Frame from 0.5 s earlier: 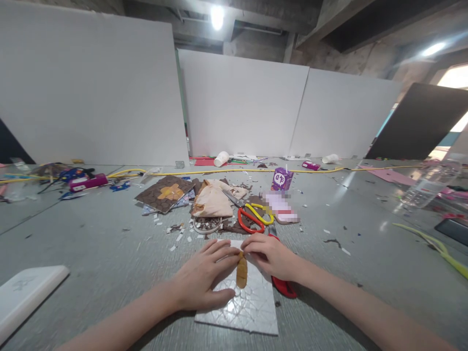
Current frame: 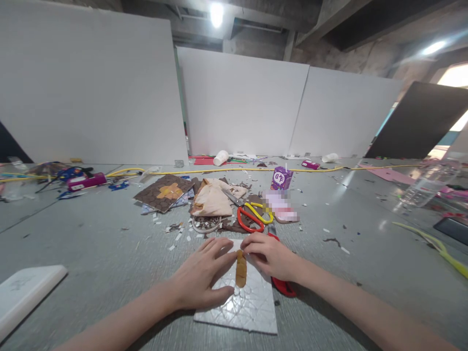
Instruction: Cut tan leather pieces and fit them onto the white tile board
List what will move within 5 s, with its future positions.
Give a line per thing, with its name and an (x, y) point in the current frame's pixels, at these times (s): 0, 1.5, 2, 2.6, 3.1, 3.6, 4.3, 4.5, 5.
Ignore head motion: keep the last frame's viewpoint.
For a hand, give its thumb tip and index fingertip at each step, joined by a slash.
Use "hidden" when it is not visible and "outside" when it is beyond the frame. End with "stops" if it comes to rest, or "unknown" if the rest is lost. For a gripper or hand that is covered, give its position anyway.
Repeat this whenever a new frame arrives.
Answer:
white tile board: (239, 286) (239, 286) (239, 282) (245, 279) stops
left hand: (230, 291)/(243, 256) (231, 287)/(244, 254) (228, 276)/(236, 251) (233, 271)/(234, 245) (234, 271)/(236, 247) stops
right hand: (250, 255)/(242, 261) (256, 252)/(245, 252) (280, 238)/(265, 241) (243, 245)/(239, 249) (240, 245)/(238, 250) (241, 246)/(239, 250) (242, 246)/(242, 250) (245, 248)/(246, 251) (246, 250)/(249, 252)

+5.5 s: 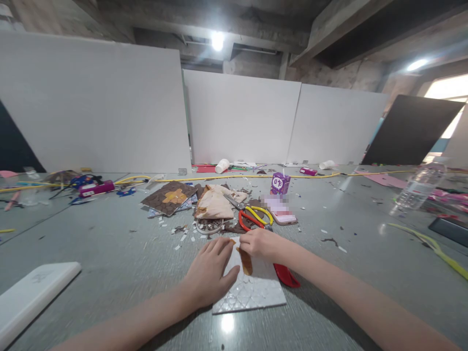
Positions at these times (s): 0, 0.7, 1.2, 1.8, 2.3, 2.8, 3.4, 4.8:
small tan leather piece: (233, 240) (233, 240) (233, 240) (234, 243) (240, 231) (242, 234) (243, 234) (241, 247)
left hand: (236, 267)/(238, 249) (237, 267)/(238, 246) (234, 267)/(239, 247) (234, 266)/(235, 250) (234, 267)/(239, 249) (236, 270)/(243, 239) (235, 263)/(239, 241) (234, 264)/(239, 243)
right hand: (243, 249)/(246, 250) (258, 218)/(256, 221) (252, 224)/(244, 225) (235, 240)/(231, 245) (243, 230)/(239, 233) (244, 231)/(240, 228) (242, 232)/(241, 233) (242, 244)/(240, 244)

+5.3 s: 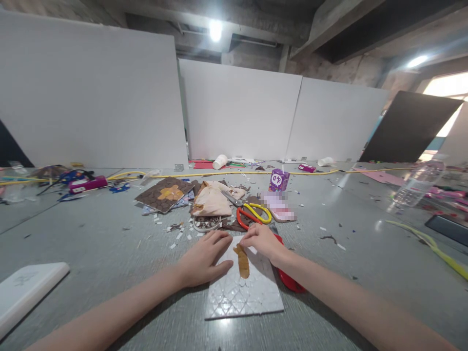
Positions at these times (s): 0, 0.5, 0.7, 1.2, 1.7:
left hand: (232, 263)/(236, 241) (231, 263)/(237, 240) (231, 263)/(237, 240) (229, 261)/(243, 248) (229, 261)/(244, 256)

